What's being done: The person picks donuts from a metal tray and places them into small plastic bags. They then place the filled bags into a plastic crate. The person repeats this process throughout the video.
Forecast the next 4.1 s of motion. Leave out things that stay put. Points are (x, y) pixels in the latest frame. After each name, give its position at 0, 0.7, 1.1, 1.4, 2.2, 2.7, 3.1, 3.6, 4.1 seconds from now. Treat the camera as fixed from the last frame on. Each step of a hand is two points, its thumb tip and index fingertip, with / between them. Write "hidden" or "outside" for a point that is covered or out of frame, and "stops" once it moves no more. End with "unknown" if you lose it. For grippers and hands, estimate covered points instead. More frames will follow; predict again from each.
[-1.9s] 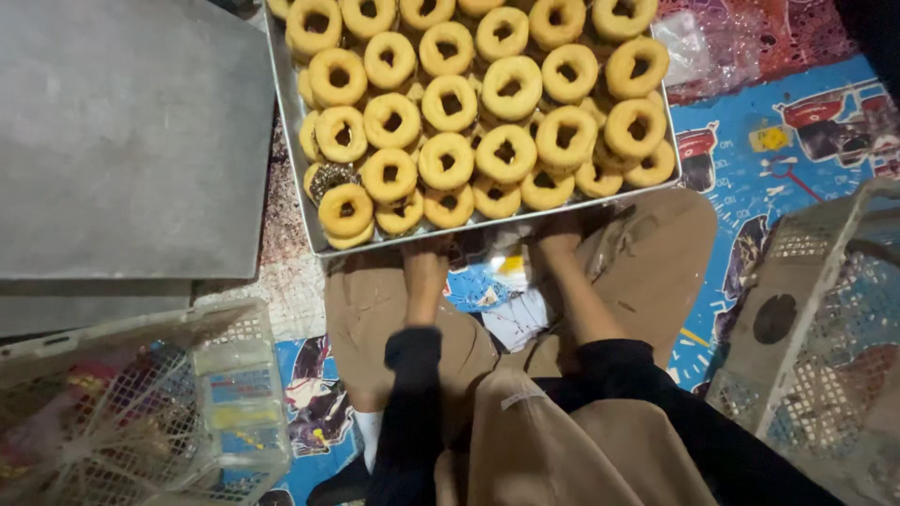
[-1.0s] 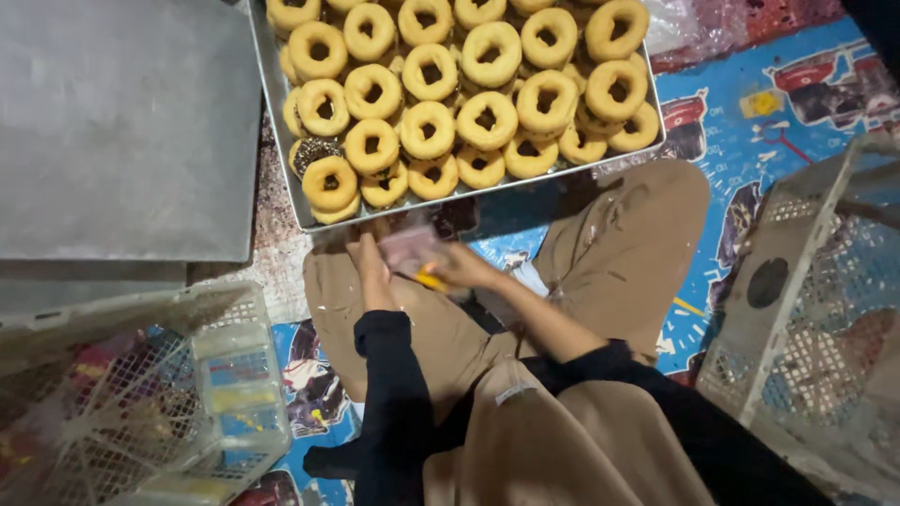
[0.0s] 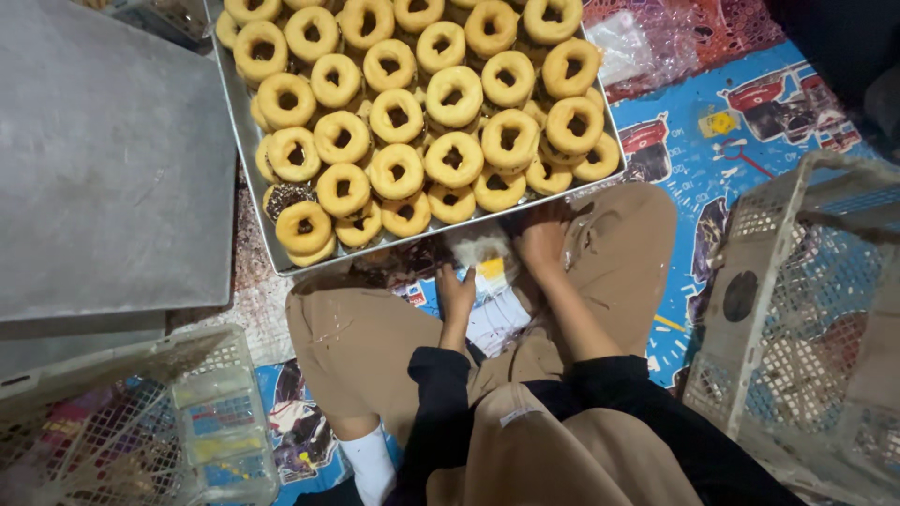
grey plastic crate: (823, 323) (823, 323) (823, 323) (823, 323) (823, 323) (823, 323) (856, 361) (818, 329) (836, 315)
left hand: (474, 268)/(454, 267) (510, 287)/(491, 250) (503, 282)/(484, 256) (460, 263)/(445, 259) (475, 262)/(450, 261) (487, 285)/(462, 277) (486, 277)/(458, 270) (464, 279)/(436, 271) (442, 270)/(425, 256)
right hand: (517, 232)/(526, 211) (534, 177)/(543, 165) (517, 215)/(521, 199) (495, 248)/(506, 224) (484, 258)/(495, 251) (596, 365)/(575, 321) (736, 246)/(781, 229) (712, 144)/(753, 115) (611, 42)/(608, 28)

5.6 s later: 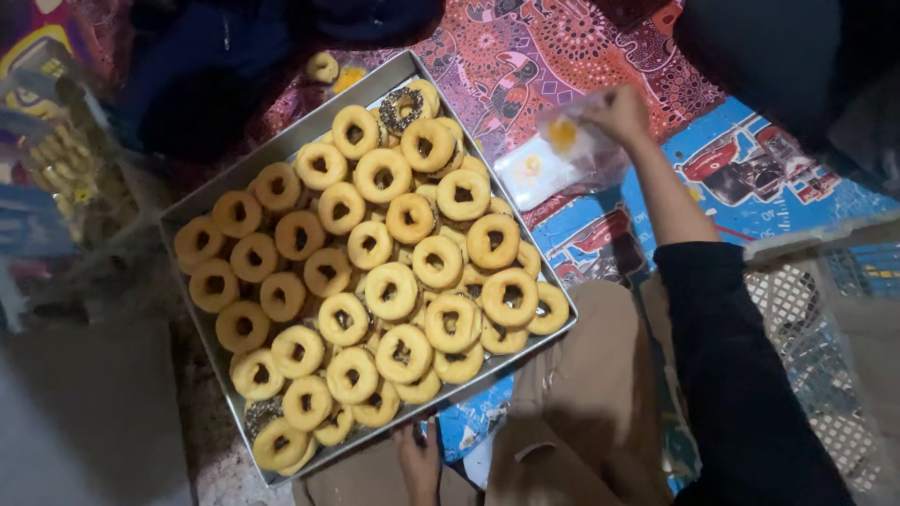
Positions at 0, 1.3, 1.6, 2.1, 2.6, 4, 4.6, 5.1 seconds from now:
stack of small plastic bags with yellow logo: (574, 136) outside outside outside (480, 489) (450, 456) stops
small clear plastic bag: hidden hidden hidden hidden hidden hidden (454, 411) (483, 429)
left hand: (432, 421)/(415, 409) (484, 504)/(502, 493) (483, 493)/(501, 481) outside/(460, 479) (448, 420)/(465, 418) (325, 446)/(339, 412) (462, 431)/(446, 415) (502, 468)/(502, 447)
right hand: (576, 113)/(596, 109) outside outside outside (472, 470)/(466, 454) (522, 340)/(515, 316) (421, 384)/(428, 368) (497, 452)/(482, 431)

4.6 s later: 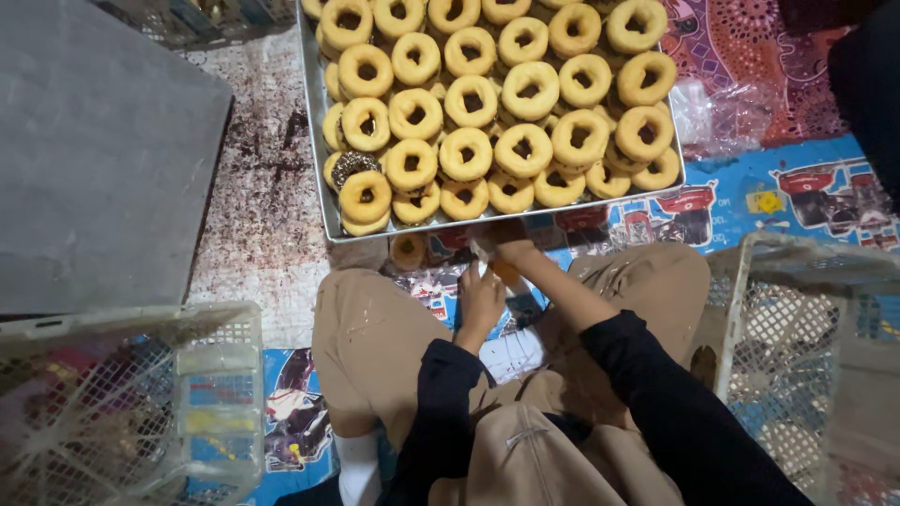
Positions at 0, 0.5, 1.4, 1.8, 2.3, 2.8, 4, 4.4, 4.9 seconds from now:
chocolate sprinkle donut: (644, 134) (644, 134) (649, 122) (533, 292) (489, 271) (538, 353) (444, 343) (426, 343) (423, 239)
small clear plastic bag: (495, 264) (557, 248) (461, 260) (495, 266) (494, 276) (537, 343) (440, 331) (425, 346) (423, 239)
left hand: (497, 280)/(487, 264) (566, 277)/(571, 264) (432, 249)/(453, 246) (459, 251)/(479, 237) (491, 267)/(494, 235) (522, 309)/(535, 304) (409, 300)/(410, 300) (404, 353)/(403, 357) (415, 247)/(408, 241)
right hand: (475, 229)/(483, 221) (553, 277)/(546, 256) (640, 160)/(661, 95) (534, 317)/(554, 275) (534, 314)/(545, 305) (531, 318)/(530, 294) (453, 291)/(443, 289) (457, 344)/(460, 351) (482, 230)/(485, 219)

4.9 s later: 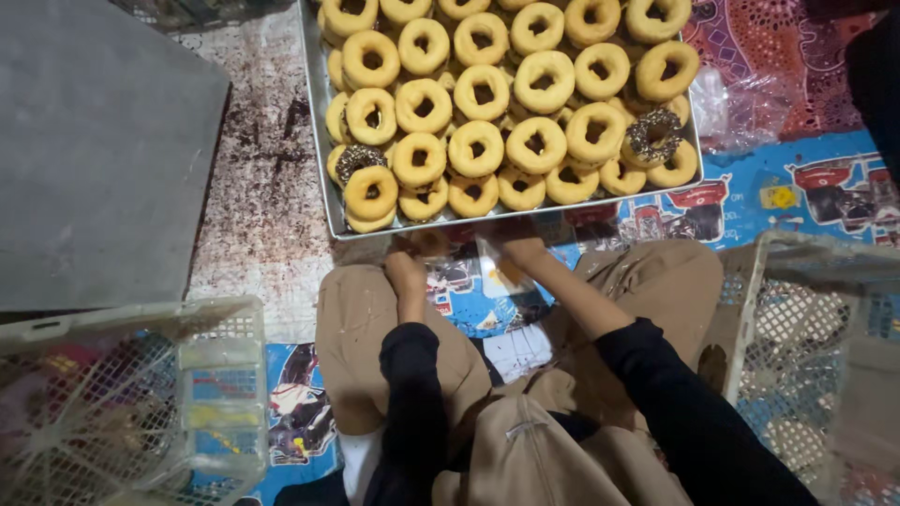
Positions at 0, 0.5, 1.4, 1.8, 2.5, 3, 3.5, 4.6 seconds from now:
chocolate sprinkle donut: (426, 245) (463, 254) (463, 254) (463, 254) (463, 254) (463, 254) (463, 254) hidden
chocolate sprinkle donut: (654, 136) (654, 136) (554, 297) (467, 263) (549, 376) (480, 336) (476, 368) (449, 257)
small clear plastic bag: (426, 245) (463, 254) (463, 254) (463, 254) (463, 254) (463, 254) (463, 254) hidden
small clear plastic bag: (501, 261) (544, 266) (474, 257) (463, 261) (547, 360) (479, 316) (472, 352) (449, 257)
left hand: (418, 252)/(411, 246) (556, 281)/(559, 265) (442, 250)/(473, 230) (456, 254)/(460, 225) (529, 316)/(536, 299) (465, 302)/(473, 278) (437, 314)/(446, 302) (440, 245)/(427, 250)
right hand: (487, 235)/(489, 223) (553, 296)/(548, 273) (569, 319)/(587, 281) (529, 301)/(537, 277) (543, 318)/(543, 301) (595, 269)/(588, 231) (466, 332)/(461, 308) (448, 252)/(460, 241)

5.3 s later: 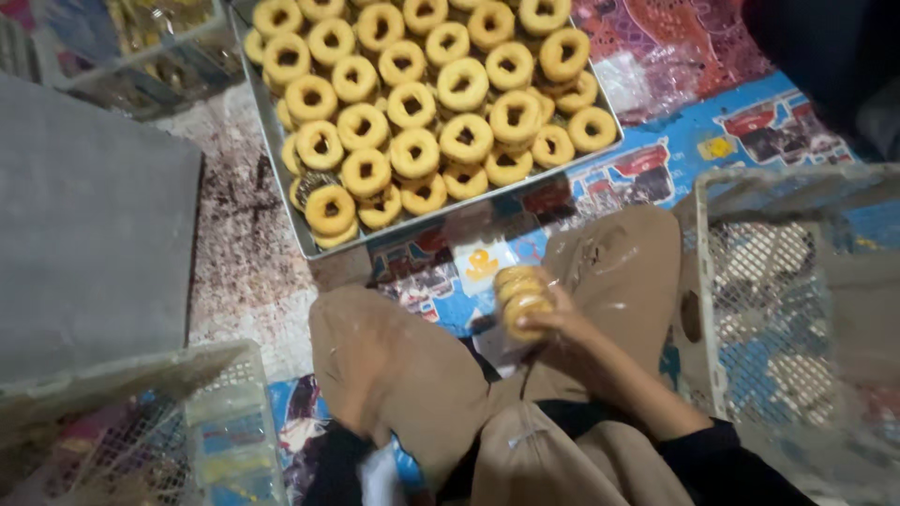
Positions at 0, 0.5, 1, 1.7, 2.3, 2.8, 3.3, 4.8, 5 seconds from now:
chocolate sprinkle donut: (522, 295) (817, 301) (700, 217) (691, 217) (706, 222) stops
chocolate sprinkle donut: (529, 316) (809, 327) (738, 273) (674, 224) hidden hidden hidden hidden hidden
small clear plastic bag: (522, 295) (816, 302) (698, 218) (689, 218) (713, 221) (713, 221) hidden hidden hidden
small clear plastic bag: (529, 316) (809, 327) (738, 273) (674, 224) hidden hidden hidden hidden hidden
donut in a clear bag: (516, 281) (817, 283) (710, 210) (703, 214) (712, 215) (712, 215) hidden hidden hidden
left hand: (390, 341)/(360, 305) (260, 306)/(226, 293) (672, 320)/(682, 270) (725, 338)/(736, 319) (623, 321)/(569, 257) (600, 380)/(604, 349) (276, 344)/(245, 324) (209, 384)/(199, 379) (204, 326)/(212, 319)
right hand: (520, 324)/(514, 277) (815, 321)/(810, 314) (687, 226)/(714, 211) (691, 230)/(685, 230) (745, 208)/(753, 196) (767, 265)/(750, 253) (606, 313)/(638, 266) (235, 366)/(209, 355) (252, 398)/(227, 358)

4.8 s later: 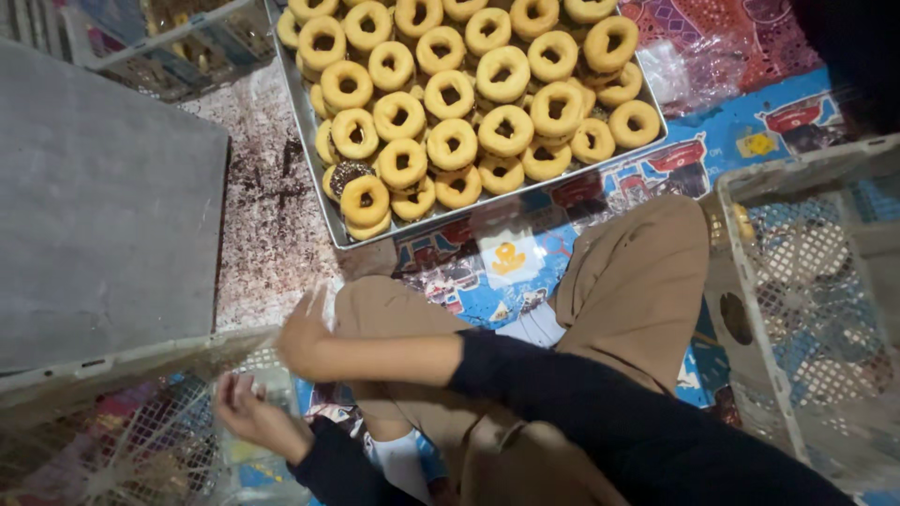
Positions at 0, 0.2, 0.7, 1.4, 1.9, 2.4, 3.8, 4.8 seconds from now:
chocolate sprinkle donut: (505, 131) (505, 131) (505, 131) (505, 131) (505, 131) (505, 131) (485, 269) (531, 322)
small clear plastic bag: hidden hidden hidden hidden hidden (497, 248) (468, 268) (542, 309)
left hand: (243, 381)/(232, 376) (236, 323)/(243, 316) (230, 302)/(236, 300) (285, 298)/(283, 300) (284, 293)/(280, 287) (440, 301)/(415, 274) (432, 269)/(436, 234) (507, 294)/(509, 273)
right hand: (267, 363)/(242, 352) (286, 396)/(262, 355) (286, 385)/(290, 359) (469, 346)/(460, 330) (487, 250)/(485, 241) (500, 272)/(496, 267) (500, 301)/(506, 255) (544, 294)/(538, 274)

